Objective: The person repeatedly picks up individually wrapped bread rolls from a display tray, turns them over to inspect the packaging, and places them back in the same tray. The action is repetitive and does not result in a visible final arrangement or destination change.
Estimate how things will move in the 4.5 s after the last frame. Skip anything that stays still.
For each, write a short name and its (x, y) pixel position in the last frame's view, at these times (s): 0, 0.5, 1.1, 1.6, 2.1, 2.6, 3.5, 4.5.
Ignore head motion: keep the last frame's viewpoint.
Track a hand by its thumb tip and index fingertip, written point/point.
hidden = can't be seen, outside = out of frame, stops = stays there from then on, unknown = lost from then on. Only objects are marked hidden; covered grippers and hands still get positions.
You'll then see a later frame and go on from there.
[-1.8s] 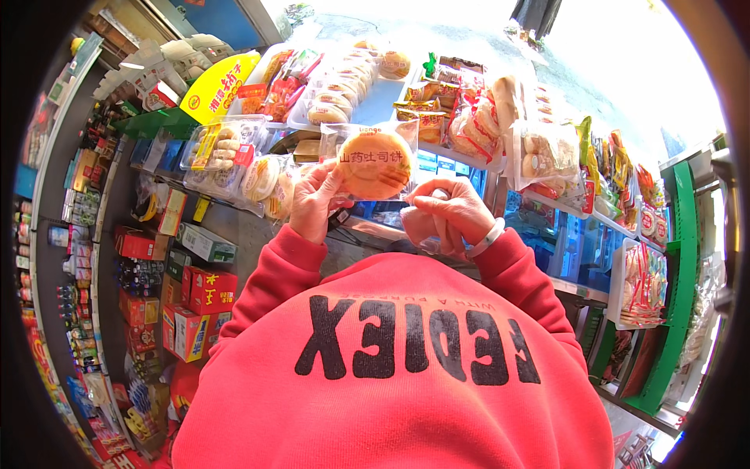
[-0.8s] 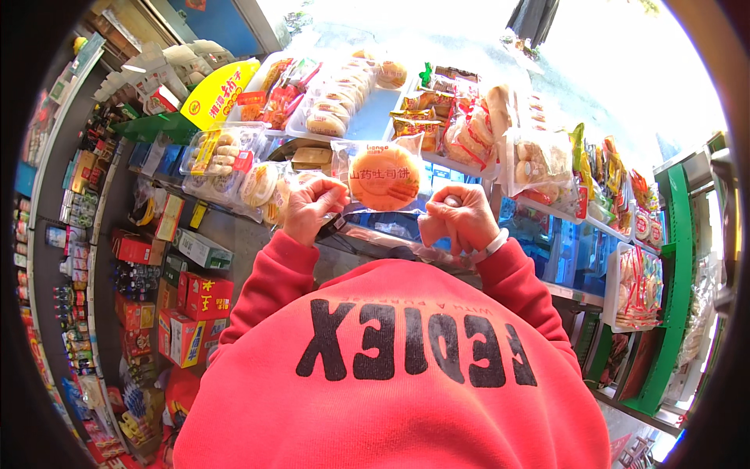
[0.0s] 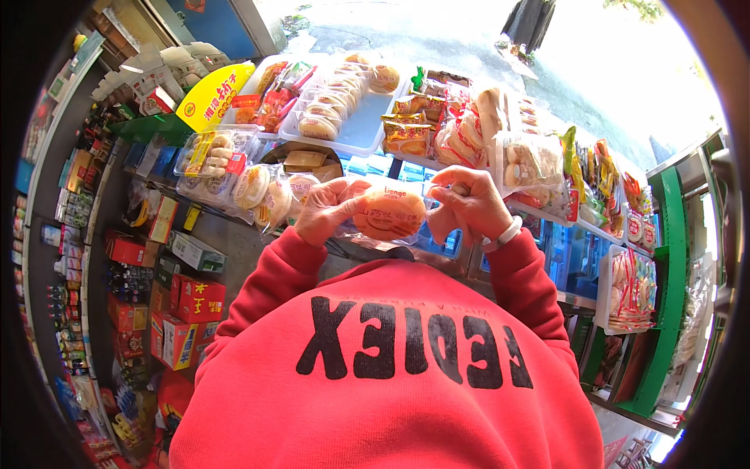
wrapped round bread roll: (388, 212) (389, 211) (388, 219) (390, 219) (405, 213) (383, 195) (394, 208) (405, 77)
small pinkish wiping cloth: (443, 219) (440, 218) (440, 224) (442, 226) (453, 223) (454, 223) (431, 232) (431, 232)
left hand: (361, 198)/(370, 188) (345, 174)/(364, 185) (342, 170)/(365, 184) (350, 167)/(372, 178) (369, 185)/(381, 188) (348, 171)/(361, 172) (360, 180)/(371, 180) (346, 68)/(346, 66)
right hand: (435, 192)/(432, 187) (432, 190)/(437, 192) (432, 191)/(437, 195) (436, 193)/(440, 198) (449, 185)/(453, 190) (452, 193)/(451, 189) (410, 211)/(405, 181) (409, 65)/(414, 59)

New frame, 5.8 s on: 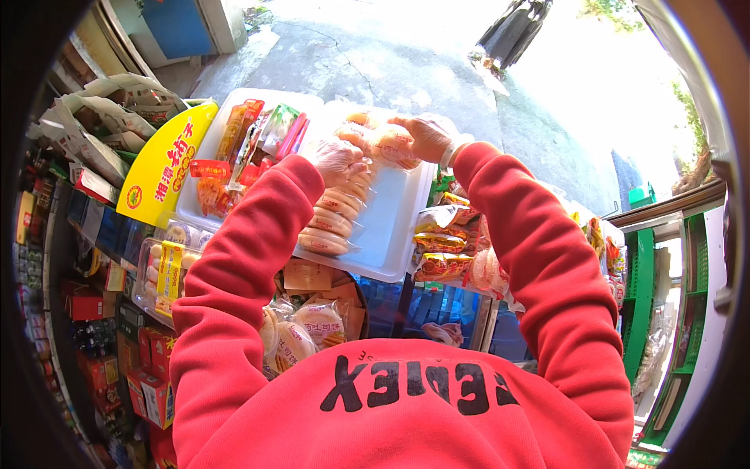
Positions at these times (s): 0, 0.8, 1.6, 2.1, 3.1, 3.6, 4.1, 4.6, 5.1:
wrapped round bread roll: (395, 145) (388, 155) (396, 162) stops
small pinkish wiping cloth: (443, 334) (443, 334) (443, 334) (443, 334) (443, 334) (443, 334) (435, 334) (426, 333) (440, 326)
left hand: (365, 165)/(351, 164) (371, 141)/(371, 130) (379, 146)/(378, 141) (357, 142)/(357, 136) (380, 142)/(381, 132) (391, 156)/(394, 148) (338, 197)/(337, 173) (252, 323)/(231, 309) (225, 329)/(227, 346)
right hand: (395, 142)/(391, 124) (377, 154)/(376, 148) (400, 152)/(388, 148) (414, 162)/(409, 144) (437, 141)/(438, 124) (432, 319)/(431, 304) (433, 347)/(421, 331) (430, 335)/(420, 326) (447, 326)/(440, 314)

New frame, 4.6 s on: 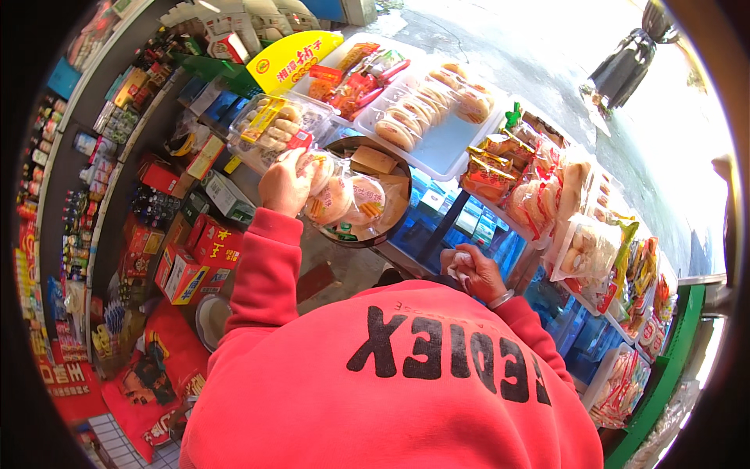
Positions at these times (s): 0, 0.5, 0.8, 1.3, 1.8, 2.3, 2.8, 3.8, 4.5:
wrapped round bread roll: (314, 172) (314, 172) (311, 169) (309, 176) (413, 223) (451, 244) (434, 230) (415, 230) (406, 168)
small pinkish wiping cloth: (457, 266) (473, 266) (469, 271) (462, 273) (467, 233) (482, 227) (490, 210) (438, 192) (394, 207)
left hand: (313, 162)/(302, 149) (287, 177)/(280, 199) (286, 176)/(288, 192) (285, 180)/(286, 178) (371, 211)/(382, 194) (411, 221)/(438, 207) (392, 200)/(426, 197) (403, 194)/(427, 190) (373, 141)/(409, 143)
right hand: (460, 263)/(454, 250) (479, 262)/(476, 248) (471, 271)/(470, 256) (467, 278)/(466, 265) (461, 256)/(466, 217) (477, 241)/(494, 213) (482, 219)/(496, 186) (429, 200)/(437, 179) (390, 239)/(377, 221)

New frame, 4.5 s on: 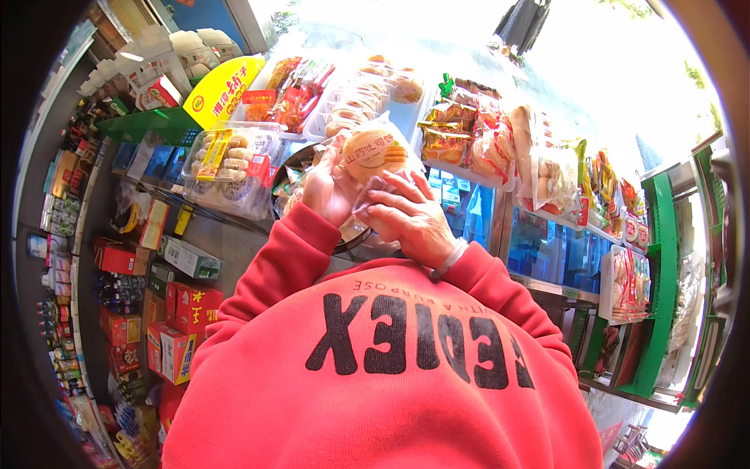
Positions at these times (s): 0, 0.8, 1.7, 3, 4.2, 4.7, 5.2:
wrapped round bread roll: (374, 156) (367, 163) (413, 159) (386, 190) (382, 171) (365, 173) (358, 173)
small pinkish wiping cloth: (375, 195) (417, 190) (462, 168) (425, 168) (360, 217) (405, 195) (404, 206)
left hand: (335, 140)/(369, 132) (327, 149)/(363, 140) (347, 168)/(361, 174) (372, 193)/(395, 157) (350, 163)/(391, 174) (329, 162)/(369, 153) (328, 159)/(362, 151)
right hand: (383, 225)/(368, 210) (420, 196)/(416, 170) (440, 179)/(452, 161) (419, 181)/(426, 149) (374, 237)/(355, 219) (405, 205)/(398, 180) (400, 214)/(395, 184)

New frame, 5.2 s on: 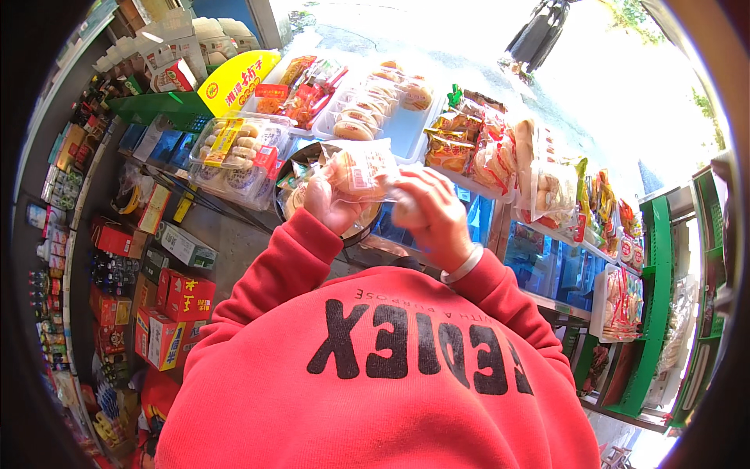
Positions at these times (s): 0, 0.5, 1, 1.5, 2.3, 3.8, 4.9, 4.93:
wrapped round bread roll: (362, 172) (393, 177) (392, 192) (392, 189) (395, 193) (389, 180) (386, 184) (386, 185)
small pinkish wiping cloth: (405, 205) (437, 189) (444, 204) (436, 177) (426, 178) (415, 208) (444, 202) (443, 202)
left hand: (335, 156)/(368, 151) (341, 158)/(368, 168) (373, 186)/(399, 161) (369, 174)/(386, 160) (358, 164)/(396, 156) (344, 156)/(382, 148) (340, 159)/(373, 151) (339, 159)/(372, 151)
right hand: (401, 212)/(398, 183) (422, 196)/(428, 173) (436, 193)/(445, 185) (417, 190)/(430, 157) (414, 188)/(422, 153) (410, 209)/(402, 186) (429, 212)/(429, 180) (430, 213)/(428, 181)

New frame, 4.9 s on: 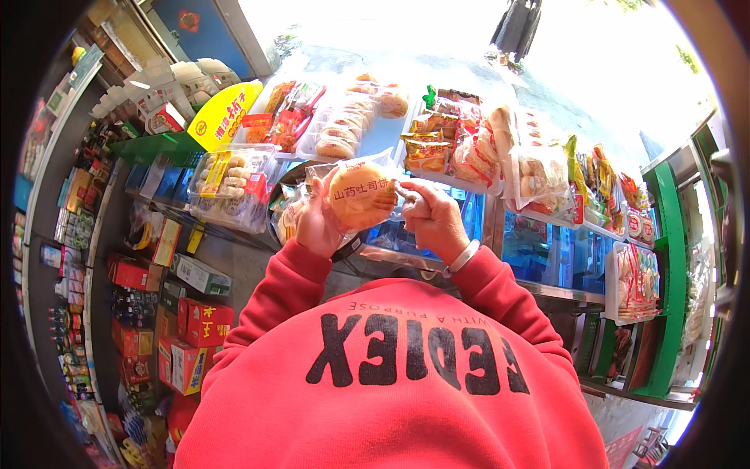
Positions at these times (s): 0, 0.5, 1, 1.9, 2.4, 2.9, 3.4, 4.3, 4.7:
wrapped round bread roll: (362, 195) (356, 195) (371, 191) (365, 194) (395, 215) (398, 220) (405, 222) (406, 197) (420, 185)
small pinkish wiping cloth: (412, 203) (412, 216) (379, 215) (424, 229) (448, 247) stops
left hand: (313, 177)/(346, 165) (308, 181)/(341, 168) (325, 183)/(355, 170) (316, 181)/(344, 168) (343, 193)/(373, 180) (340, 197)/(363, 190) (341, 196)/(366, 191) (367, 204)/(375, 197) (391, 219)/(389, 205)
right hand: (409, 216)/(402, 185) (410, 228)/(400, 205) (383, 245)/(374, 216) (428, 234)/(415, 216) (440, 177)/(431, 169) (441, 181)/(441, 180) (450, 177)/(448, 179) (449, 198)/(449, 200) (458, 187)/(460, 188)

